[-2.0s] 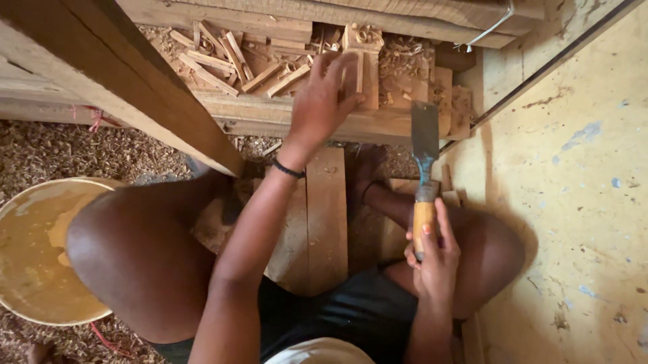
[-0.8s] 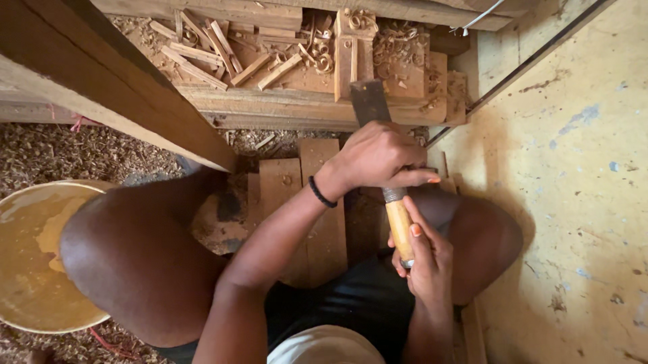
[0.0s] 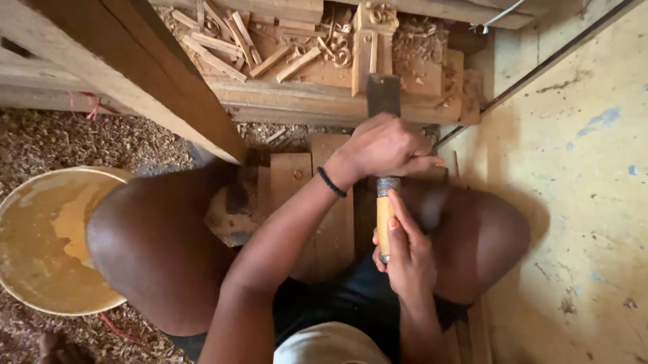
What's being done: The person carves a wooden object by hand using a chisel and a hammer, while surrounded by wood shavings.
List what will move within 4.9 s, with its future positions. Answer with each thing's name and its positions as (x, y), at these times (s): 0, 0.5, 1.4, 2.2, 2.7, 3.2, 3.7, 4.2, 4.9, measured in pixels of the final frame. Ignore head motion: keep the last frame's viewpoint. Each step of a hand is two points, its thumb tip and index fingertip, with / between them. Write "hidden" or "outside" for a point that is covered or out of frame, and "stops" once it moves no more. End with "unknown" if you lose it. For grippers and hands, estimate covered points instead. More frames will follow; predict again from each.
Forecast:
wide chisel with wooden handle: (385, 170) (384, 126) (411, 163) (395, 154) (391, 125) (390, 130) (437, 132) (407, 145) (402, 143)
left hand: (440, 167)/(409, 159) (444, 120)/(421, 118) (469, 155)/(435, 151) (446, 136)/(421, 135) (443, 107)/(429, 105) (442, 107)/(425, 104) (357, 74)/(338, 55) (380, 86)/(367, 51) (378, 87)/(360, 55)
right hand: (394, 221)/(391, 194) (391, 180)/(388, 156) (436, 219)/(423, 195) (405, 207)/(396, 183) (397, 176)/(388, 157) (391, 170)/(398, 143) (426, 181)/(430, 160) (403, 180)/(401, 167) (396, 185)/(392, 174)

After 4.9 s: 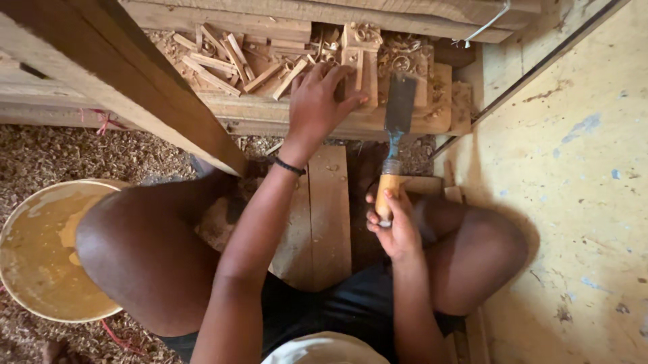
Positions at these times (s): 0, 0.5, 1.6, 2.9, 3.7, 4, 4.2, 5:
wide chisel with wooden handle: (393, 152) (437, 191) (392, 182) (378, 172) (395, 137) (407, 170) (399, 173) (381, 169)
left hand: (365, 99)/(347, 69) (365, 98)/(339, 57) (438, 174)/(414, 164) (422, 151)/(401, 152) (448, 131)/(421, 124) (460, 161)/(428, 158) (450, 162)/(420, 160) (432, 154)/(406, 150)
right hand: (388, 193)/(385, 182) (446, 234)/(450, 207) (417, 229)/(409, 201) (389, 220)/(390, 191) (415, 185)/(413, 156) (431, 216)/(424, 183) (424, 218)/(414, 187) (397, 214)/(392, 184)

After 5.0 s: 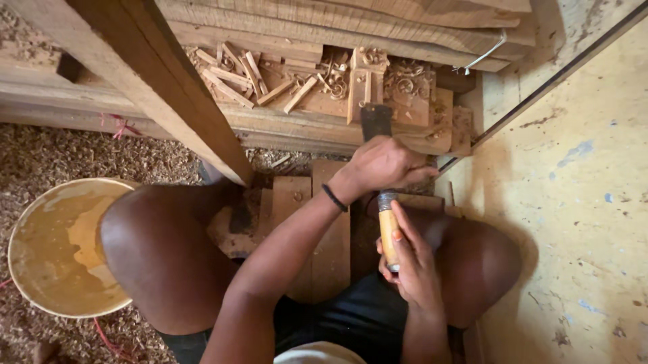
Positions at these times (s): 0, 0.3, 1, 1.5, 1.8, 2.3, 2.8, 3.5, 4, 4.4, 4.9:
wide chisel with wooden handle: (384, 188) (383, 181) (377, 156) (417, 166) (414, 169) (410, 170) (410, 171) (425, 192) (401, 199) (392, 195) (387, 193)
left hand: (434, 176)/(409, 172) (433, 164)/(414, 158) (423, 136)/(400, 133) (385, 149)/(383, 136) (372, 139)/(364, 130) (361, 114)/(348, 93) (368, 109)/(359, 86) (367, 117)/(354, 84) (431, 189)/(433, 149) (433, 195)/(418, 181) (428, 185)/(413, 179)
right hand: (398, 233)/(394, 204) (392, 224)/(391, 194) (380, 186)/(379, 162) (414, 204)/(426, 181) (404, 205)/(426, 184) (416, 208)/(398, 193) (413, 210)/(407, 200) (426, 235)/(438, 209) (422, 248)/(417, 216) (415, 242)/(408, 211) (408, 240)/(403, 210)

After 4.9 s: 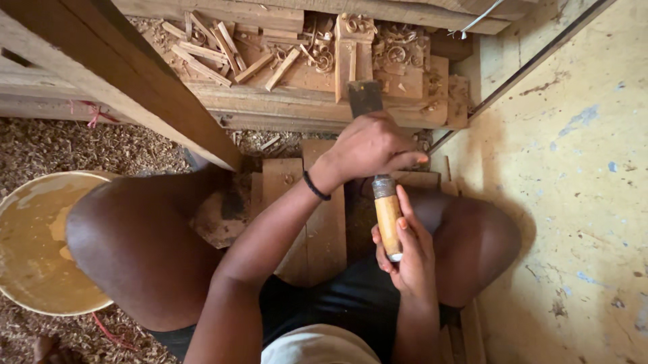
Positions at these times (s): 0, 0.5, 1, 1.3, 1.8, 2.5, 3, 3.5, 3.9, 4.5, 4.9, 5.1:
wide chisel with wooden handle: (381, 172) (378, 172) (371, 138) (371, 134) (410, 150) (390, 178) (387, 171) (386, 170) (381, 167) (380, 156) (376, 150) (376, 148)
left hand: (422, 161)/(407, 156) (423, 154)/(408, 150) (414, 121)/(402, 117) (412, 115)/(408, 107) (465, 135)/(436, 131) (439, 159)/(416, 156) (435, 149)/(408, 148) (431, 143)/(404, 146) (426, 142)/(399, 144) (418, 128)/(396, 133) (416, 127)/(403, 123) (415, 126)/(407, 118)
right hand: (404, 219)/(398, 188) (396, 218)/(397, 185) (380, 183)/(387, 154) (383, 176)/(388, 149) (427, 201)/(428, 167) (421, 226)/(409, 191) (412, 218)/(407, 186) (402, 217)/(404, 183) (392, 215)/(397, 181) (389, 204)/(395, 171) (384, 193)/(392, 162) (383, 191)/(392, 160)

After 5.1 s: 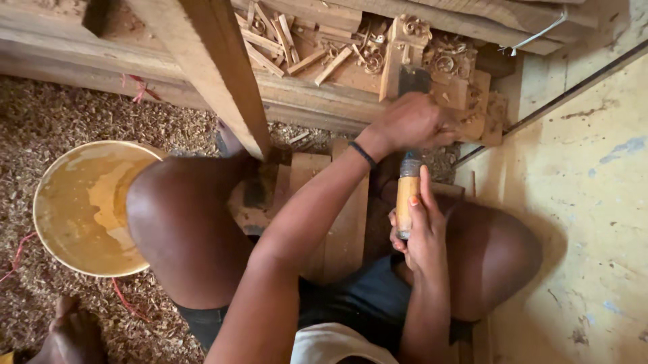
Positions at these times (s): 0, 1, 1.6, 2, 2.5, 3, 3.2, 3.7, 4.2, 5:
wide chisel with wooden handle: (410, 154) (417, 160) (409, 148) (412, 136) (460, 170) (427, 162) (429, 163) (433, 165) (449, 174) (417, 180)
left hand: (451, 137)/(444, 128) (464, 144)/(450, 138) (454, 125)/(447, 124) (450, 123)/(443, 114) (400, 91)/(395, 57) (402, 95)/(389, 62) (406, 98)/(404, 70) (399, 95)/(397, 71) (396, 89)/(387, 58) (469, 182)/(453, 162)
right hand: (413, 197)/(424, 168) (432, 205)/(431, 176) (414, 190)/(421, 164) (428, 178)/(425, 151) (448, 212)/(469, 188) (413, 206)/(418, 190) (415, 206)/(417, 194) (424, 209)/(427, 194) (445, 222)/(451, 201) (429, 233)/(433, 201)

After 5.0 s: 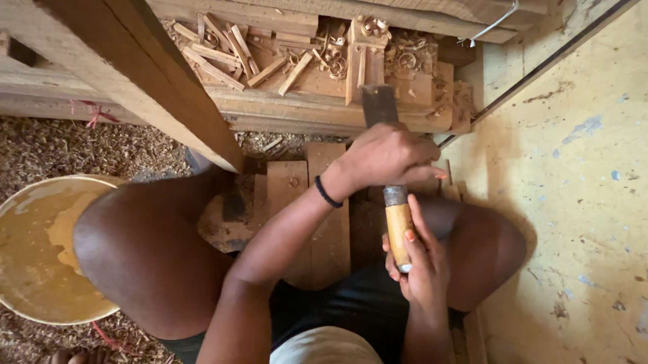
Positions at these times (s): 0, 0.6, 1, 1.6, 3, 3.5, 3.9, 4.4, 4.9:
wide chisel with wooden handle: (392, 180) (381, 175) (380, 155) (376, 134) (418, 152) (413, 147) (409, 148) (403, 141) (402, 141)
thin wooden strip: (361, 68) (361, 68) (361, 68) hidden (344, 103) hidden hidden hidden hidden
left hand: (441, 178)/(424, 159) (432, 156)/(413, 154) (429, 132)/(428, 110) (424, 110)/(411, 105) (345, 99)/(346, 87) unknown
right hand: (409, 231)/(410, 198) (394, 225)/(397, 190) (386, 201)/(397, 168) (381, 175)/(390, 145) (415, 192)/(427, 167) (403, 189)/(421, 163) (398, 190)/(418, 164) (389, 178)/(386, 177) (385, 176)/(384, 178)

